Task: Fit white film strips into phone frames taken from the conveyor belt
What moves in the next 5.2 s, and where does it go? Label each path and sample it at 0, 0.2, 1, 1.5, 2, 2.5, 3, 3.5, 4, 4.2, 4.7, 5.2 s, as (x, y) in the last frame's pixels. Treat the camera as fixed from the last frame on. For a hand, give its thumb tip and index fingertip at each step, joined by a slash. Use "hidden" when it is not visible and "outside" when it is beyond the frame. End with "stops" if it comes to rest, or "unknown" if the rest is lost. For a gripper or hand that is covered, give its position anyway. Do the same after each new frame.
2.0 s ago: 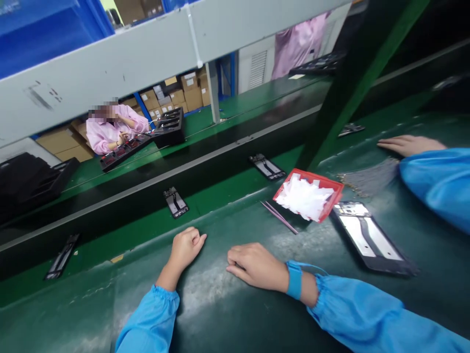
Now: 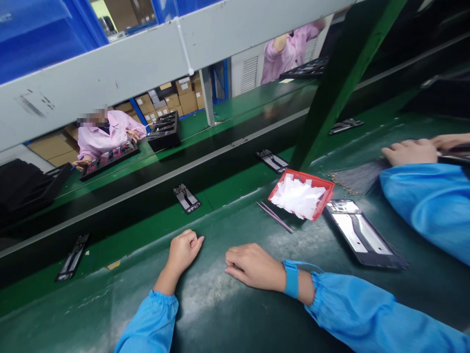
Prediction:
black phone frame with silver plate and flex cable: (73, 257) (73, 257) (73, 257) (73, 257) (73, 257) (73, 257) (90, 253) (129, 226) (233, 233) (248, 244) (238, 234) (228, 227)
left hand: (200, 237)/(190, 248) (200, 237)/(191, 248) (200, 237)/(191, 248) (201, 237)/(191, 248) (201, 237)/(191, 248) (202, 239)/(197, 246) (122, 238)/(110, 234) (145, 234)/(126, 227) (220, 244)/(216, 239) (227, 250)/(225, 236) (225, 249)/(225, 233) (216, 238)/(215, 232)
right hand: (227, 270)/(232, 269) (227, 269)/(233, 270) (228, 270)/(233, 269) (228, 270)/(233, 269) (228, 270)/(233, 270) (229, 269)/(237, 274) (228, 273)/(239, 276) (228, 268)/(234, 273) (234, 240)/(236, 236) (238, 239)/(242, 239) (238, 241)/(231, 241) (227, 250)/(227, 251)

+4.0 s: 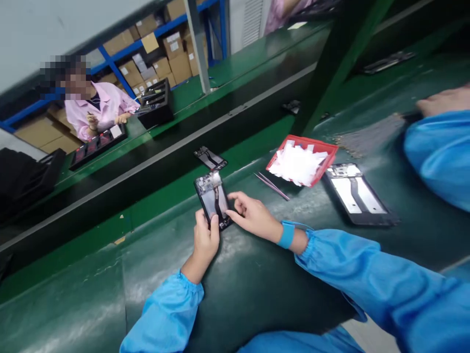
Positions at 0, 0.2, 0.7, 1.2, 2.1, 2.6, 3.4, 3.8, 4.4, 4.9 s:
black phone frame with silver plate and flex cable: (213, 200) (231, 213) (224, 204) (214, 198) (213, 198) (234, 201) (224, 206) (222, 206) (228, 204) (223, 206)
left hand: (217, 216)/(212, 212) (223, 221)/(221, 208) (221, 220)/(221, 206) (212, 211)/(211, 206) (206, 208)/(207, 201) (222, 216)/(211, 200) (225, 216)/(217, 205) (223, 214)/(216, 204) stops
right hand: (229, 211)/(231, 207) (233, 210)/(238, 209) (233, 211)/(226, 212) (223, 221)/(223, 222) (228, 221)/(218, 223) (235, 205)/(231, 209) (228, 215)/(227, 216) (228, 215)/(221, 214) (227, 213)/(225, 213) (228, 213)/(226, 213)

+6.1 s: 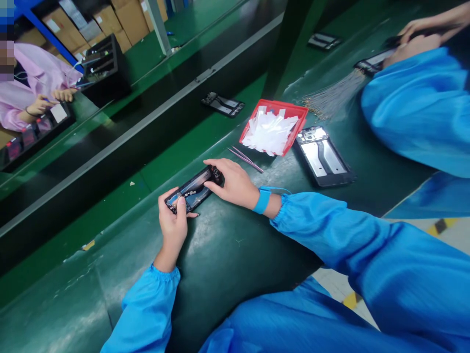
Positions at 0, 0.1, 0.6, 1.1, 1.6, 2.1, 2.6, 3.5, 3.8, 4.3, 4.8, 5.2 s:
black phone frame with silver plate and flex cable: (195, 190) (196, 192) (195, 196) (184, 202) (182, 221) (175, 222) (183, 226) (169, 200) (132, 182) (102, 177) stops
left hand: (183, 197)/(175, 190) (187, 200)/(178, 193) (191, 204)/(179, 199) (175, 195)/(178, 190) (206, 205)/(197, 193) (199, 204)/(194, 196) (198, 204)/(192, 198) (201, 204)/(197, 197) (161, 186)/(161, 188) (182, 199)/(173, 207) (196, 204)/(180, 217) (196, 205)/(181, 217)
right hand: (207, 183)/(203, 164) (202, 188)/(202, 165) (194, 201)/(200, 171) (204, 199)/(212, 201) (200, 201)/(201, 195) (200, 207)/(188, 191) (201, 207)/(199, 202) (204, 185)/(201, 186) (197, 199)/(195, 188) (202, 217)/(196, 212) (207, 222)/(210, 222) (206, 222)/(211, 223)

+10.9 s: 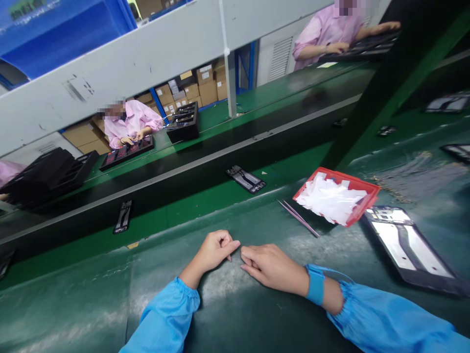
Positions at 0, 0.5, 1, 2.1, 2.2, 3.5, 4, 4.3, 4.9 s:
black phone frame with silver plate and flex cable: (123, 217) (123, 217) (123, 217) (123, 217) (123, 217) (123, 217) (123, 217) (152, 203) (220, 198)
left hand: (242, 241)/(223, 248) (242, 242)/(223, 248) (241, 242)/(223, 248) (241, 242)/(223, 248) (242, 242)/(223, 248) (241, 242)/(223, 248) (175, 207)/(167, 203) (165, 208)/(145, 205) (199, 216)/(187, 204)
right hand: (246, 265)/(253, 266) (246, 264)/(253, 267) (246, 265)/(253, 267) (246, 264)/(252, 267) (246, 264)/(253, 266) (246, 265)/(253, 267) (245, 264)/(253, 266) (244, 263)/(252, 266) (241, 262)/(244, 260)

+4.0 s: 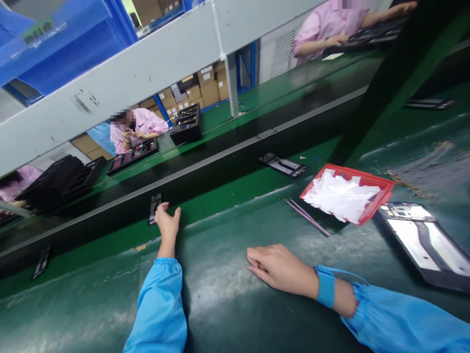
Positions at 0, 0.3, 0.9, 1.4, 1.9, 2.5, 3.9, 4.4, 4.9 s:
black phone frame with silver plate and flex cable: (155, 208) (157, 206) (195, 205) (248, 231) (235, 223) (243, 224) (257, 237) stops
left hand: (181, 209)/(173, 205) (171, 210)/(152, 207) (205, 218)/(192, 206) (241, 244)/(239, 235) (233, 232)/(233, 228) (236, 233)/(235, 228) (249, 239)/(236, 227) (251, 241)/(241, 227) (251, 241)/(242, 229)
right hand: (253, 265)/(261, 267) (252, 264)/(261, 267) (249, 263)/(252, 261) (257, 237)/(263, 234) (250, 247)/(248, 246) (255, 239)/(257, 244) (255, 237)/(251, 236) (260, 241)/(250, 237) (259, 244)/(250, 239)

